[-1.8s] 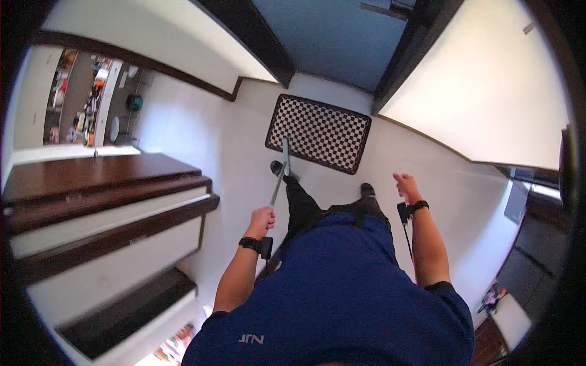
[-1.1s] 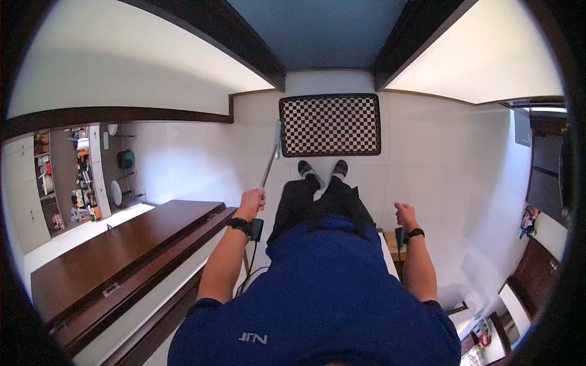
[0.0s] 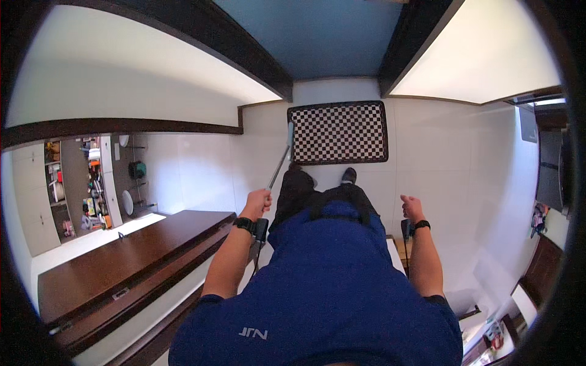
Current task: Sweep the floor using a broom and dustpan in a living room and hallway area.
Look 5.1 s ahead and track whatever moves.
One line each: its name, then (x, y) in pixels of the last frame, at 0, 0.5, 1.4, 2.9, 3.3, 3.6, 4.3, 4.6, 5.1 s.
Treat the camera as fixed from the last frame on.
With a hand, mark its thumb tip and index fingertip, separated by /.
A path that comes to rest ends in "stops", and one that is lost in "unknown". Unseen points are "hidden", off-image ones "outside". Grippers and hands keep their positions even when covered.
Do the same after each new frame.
teal broom with metal handle: (283, 157) (282, 130) (379, 186) (344, 151) (288, 150) (243, 146) (252, 143) (247, 135) (245, 159)
left hand: (270, 192)/(269, 195) (311, 168)/(308, 169) (297, 162)/(296, 162) (306, 179)/(308, 183) (279, 188)/(279, 188) (246, 170)/(248, 175) (249, 168)/(251, 168) (238, 161)/(239, 160) (229, 189)/(230, 186)
right hand: (402, 197)/(405, 203) (375, 238)/(376, 247) (357, 212)/(353, 218) (317, 187)/(314, 192) (294, 194)/(295, 196) (326, 214)/(326, 218) (317, 213)/(317, 217) (316, 212)/(316, 215) (307, 212)/(308, 216)

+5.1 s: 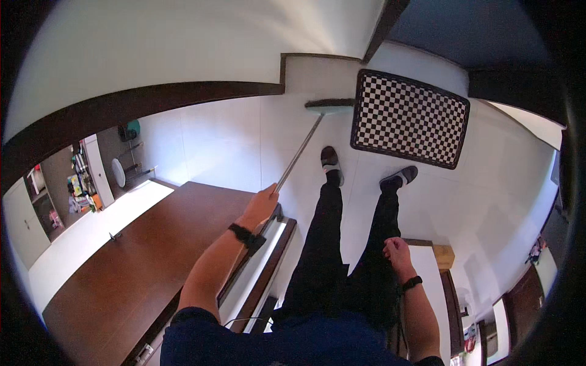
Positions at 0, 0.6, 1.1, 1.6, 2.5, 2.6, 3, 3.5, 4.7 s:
teal broom with metal handle: (303, 146) (298, 119) (288, 149) (445, 180) (502, 200) (499, 191) (488, 215) (422, 196) (400, 237)
left hand: (276, 195)/(274, 186) (280, 167)/(278, 159) (287, 200)/(290, 198) (424, 208)/(424, 205) (488, 212)/(483, 203) (483, 209)/(479, 199) (481, 213)/(477, 215) (428, 180)/(427, 179) (422, 228)/(420, 222)
right hand: (389, 241)/(386, 244) (380, 238)/(378, 241) (376, 235)/(374, 238) (402, 252)/(398, 254) (419, 257)/(414, 256) (420, 256)/(414, 255) (410, 248)/(404, 246) (405, 228)/(400, 223) (304, 202)/(302, 195)

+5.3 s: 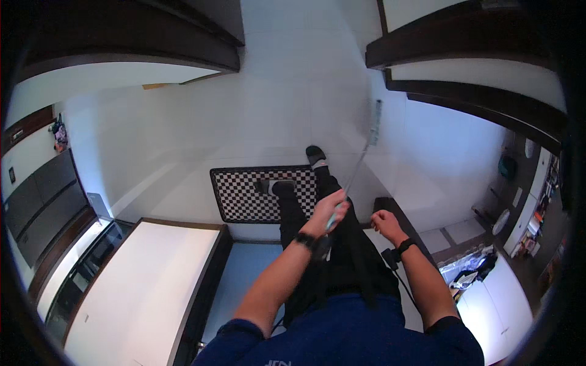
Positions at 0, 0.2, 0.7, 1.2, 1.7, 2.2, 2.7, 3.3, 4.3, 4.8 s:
teal broom with metal handle: (358, 165) (354, 150) (262, 160) (315, 154) (260, 156) (198, 154) (177, 168) (132, 152) (116, 174) (106, 154)
left hand: (343, 194)/(344, 197) (346, 168)/(346, 172) (265, 209)/(265, 202) (317, 202)/(312, 194) (276, 203)/(279, 207) (206, 178)/(208, 183) (187, 207)/(195, 203) (138, 170)/(138, 174) (121, 187)/(126, 183) (117, 169)/(120, 169)
right hand: (373, 217)/(373, 220) (375, 217)/(374, 221) (366, 220)/(366, 225) (375, 225)/(375, 229) (363, 223)/(364, 227) (336, 211)/(338, 215) (307, 183)/(311, 188) (259, 154)/(265, 158) (158, 141)/(164, 142) (139, 108)/(144, 110)

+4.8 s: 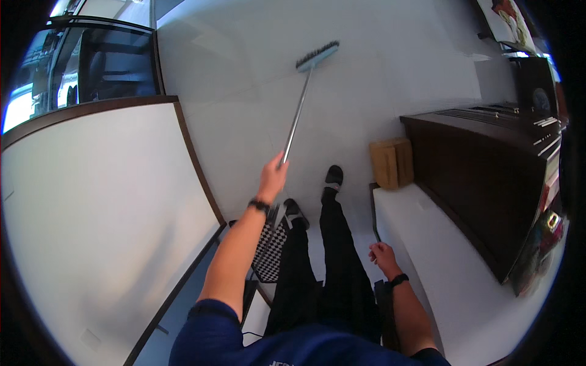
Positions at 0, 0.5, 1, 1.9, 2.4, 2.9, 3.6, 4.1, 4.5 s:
teal broom with metal handle: (299, 110) (244, 223) (241, 136) (200, 171) (230, 37) (174, 72) (173, 50) (157, 64) outside
left hand: (287, 164)/(283, 154) (252, 239)/(250, 243) (251, 178)/(258, 178) (210, 179)/(211, 182) (233, 54)/(238, 59) (179, 97)/(183, 102) (165, 82)/(172, 83) (166, 76)/(168, 77) outside/(221, 8)
right hand: (373, 246)/(370, 249) (372, 236)/(369, 240) (354, 228)/(354, 232) (330, 149)/(333, 157) (341, 129)/(342, 137) (326, 114)/(324, 121) (244, 89)/(245, 96) (260, 71)/(262, 79) (283, 45)/(282, 53)

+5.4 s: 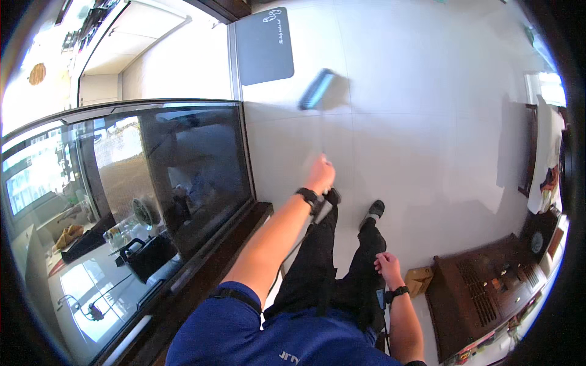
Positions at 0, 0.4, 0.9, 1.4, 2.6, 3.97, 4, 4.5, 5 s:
teal broom with metal handle: (322, 130) (301, 115) (332, 84) (260, 66) (270, 21) (325, 29) (315, 25) (278, 5) (294, 2)
left hand: (330, 163)/(329, 164) (296, 160)/(293, 152) (340, 122)/(338, 121) (264, 100)/(265, 100) (276, 45)/(276, 43) (303, 59)/(303, 62) (294, 57)/(294, 60) (282, 24)/(281, 27) (267, 32)/(269, 30)
right hand: (380, 255)/(377, 258) (374, 226)/(371, 230) (392, 190)/(389, 195) (398, 165)/(394, 171) (333, 138)/(332, 146) (395, 131)/(393, 138) (395, 131)/(393, 137) (372, 125)/(368, 131) (338, 94)/(334, 101)

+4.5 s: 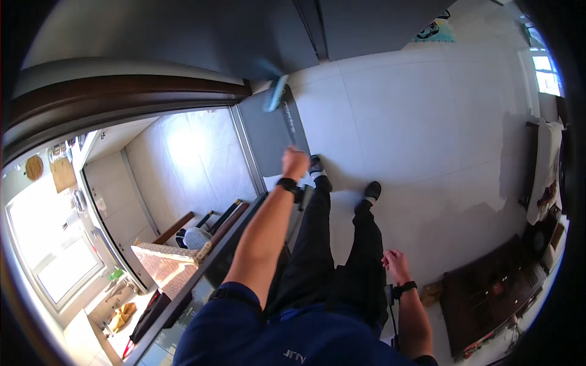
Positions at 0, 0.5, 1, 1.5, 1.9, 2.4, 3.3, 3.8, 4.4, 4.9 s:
teal broom with metal handle: (288, 122) (308, 124) (346, 119) (463, 135) (492, 132) (436, 203) (483, 136) (414, 220) (407, 240) (407, 261)
left hand: (300, 154)/(299, 152) (293, 184)/(291, 172) (346, 147)/(345, 147) (457, 150)/(455, 149) (481, 130)/(480, 136) (417, 210)/(411, 205) (478, 126)/(476, 118) (392, 215)/(395, 203) (418, 220)/(418, 218) (411, 251)/(411, 249)
right hand: (387, 251)/(384, 255) (363, 241)/(360, 244) (389, 245)/(384, 247) (400, 253)/(396, 255) (395, 251)/(390, 251) (372, 241)/(367, 240) (336, 227)/(331, 223) (311, 243)/(306, 239) (291, 244)/(286, 240) (296, 237)/(294, 231)

